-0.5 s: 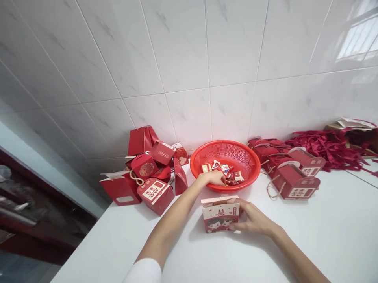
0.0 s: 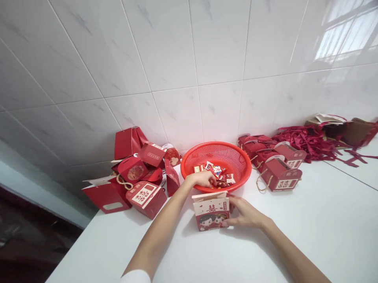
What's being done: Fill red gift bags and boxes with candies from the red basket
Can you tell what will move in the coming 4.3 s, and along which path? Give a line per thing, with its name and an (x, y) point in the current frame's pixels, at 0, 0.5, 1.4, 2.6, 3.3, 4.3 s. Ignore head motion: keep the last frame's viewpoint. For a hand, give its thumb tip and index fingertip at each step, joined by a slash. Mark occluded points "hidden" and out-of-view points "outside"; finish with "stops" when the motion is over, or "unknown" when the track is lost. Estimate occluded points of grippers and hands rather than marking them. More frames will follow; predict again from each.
left hand: (208, 187)/(216, 188) (213, 169)/(217, 168) (213, 181)/(217, 177) (206, 190)/(210, 187) (209, 195)/(210, 193) (212, 171)/(212, 168)
right hand: (223, 224)/(220, 209) (222, 225)/(221, 207) (223, 183)/(221, 184) (222, 188)/(215, 178) (217, 186)/(211, 179) (216, 175)/(218, 177)

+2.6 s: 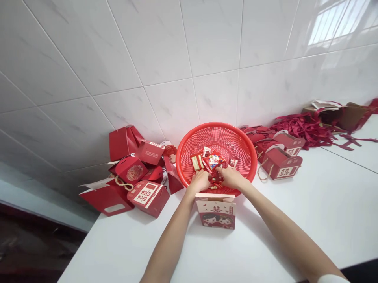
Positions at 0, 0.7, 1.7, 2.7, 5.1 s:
handful of red wrapped candies: hidden hidden (219, 170) (234, 174) (232, 174)
left hand: (208, 184)/(211, 181) (211, 189)/(213, 187) (213, 165)/(213, 162) (213, 163)/(214, 165) (224, 184)/(220, 177)
right hand: (224, 181)/(216, 172) (219, 179)/(212, 173) (218, 168)/(220, 170) (233, 166)/(234, 166) (229, 169)/(230, 167)

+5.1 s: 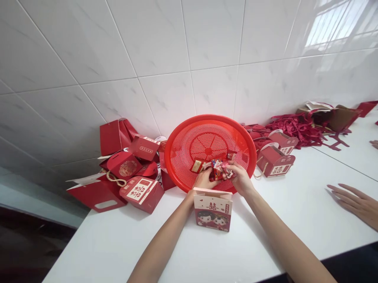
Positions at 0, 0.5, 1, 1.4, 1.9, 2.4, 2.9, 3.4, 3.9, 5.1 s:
red plastic basket: (210, 153) (201, 142) (198, 139) (207, 138) (202, 137) stops
red and gold wrapped candy: hidden hidden hidden hidden (206, 154) (203, 157) (204, 158) (206, 159) (211, 162) (216, 173)
left hand: (219, 180)/(215, 174) (212, 163)/(209, 158) (209, 158)/(206, 149) (213, 158)/(215, 154) (209, 156)/(212, 153) (204, 159)/(205, 158) (203, 160)/(200, 152) (207, 161)/(203, 154) (210, 163)/(204, 154) (224, 176)/(222, 167)
right hand: (225, 166)/(226, 164) (220, 170)/(222, 171) (220, 170)/(221, 171) (221, 170)/(222, 170) (223, 169)/(224, 169) (224, 169)/(225, 169) (224, 170)/(226, 170) (224, 170)/(225, 170) (225, 169)/(226, 169) (223, 169)/(228, 166)

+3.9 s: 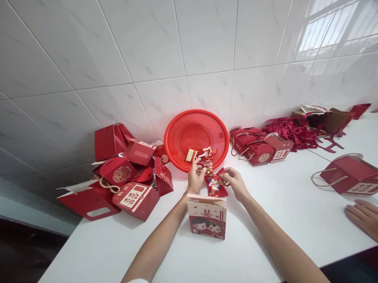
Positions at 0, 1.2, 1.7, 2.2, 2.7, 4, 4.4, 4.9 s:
red candy packet with colorful print: (216, 186) (216, 186) (216, 186) (216, 186) (216, 186) (209, 176) (191, 152) (188, 154)
red and gold wrapped candy: (207, 167) (211, 178) (215, 182) (216, 178) (214, 172) hidden hidden hidden
left hand: (206, 168)/(201, 159) (220, 181)/(218, 171) (220, 180)/(221, 181) (221, 181)/(222, 181) (216, 175)/(216, 175) (207, 181)/(211, 166) (194, 157)/(195, 149) (208, 162)/(211, 158)

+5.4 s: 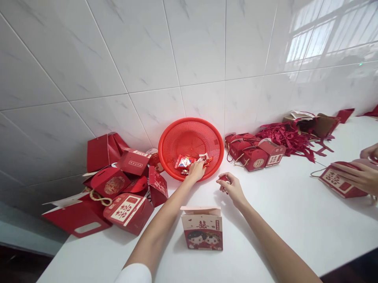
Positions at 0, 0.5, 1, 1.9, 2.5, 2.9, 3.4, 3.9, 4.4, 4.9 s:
left hand: (204, 167)/(205, 165) (202, 166)/(205, 167) (202, 163)/(204, 169) (202, 165)/(206, 163) (202, 166)/(205, 165) (207, 166)/(209, 163) (205, 164)/(207, 162) (205, 165)/(207, 161) (207, 172)/(209, 167) (214, 181)/(214, 177)

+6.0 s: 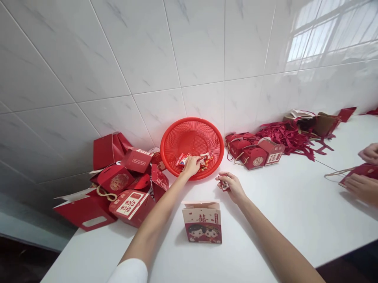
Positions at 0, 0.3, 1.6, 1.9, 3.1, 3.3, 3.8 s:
red plastic basket: (192, 149) (192, 149) (195, 149) (195, 151) (198, 160) (193, 169) (199, 175)
left hand: (198, 162)/(203, 159) (202, 160)/(205, 156) (210, 165)/(211, 164) (207, 166)/(212, 165) unknown
right hand: (218, 177)/(220, 174) (220, 175)/(221, 174) (219, 175)/(221, 173) (220, 175)/(220, 173) (224, 171)/(223, 171) (226, 172)/(226, 170) (221, 175)/(220, 172)

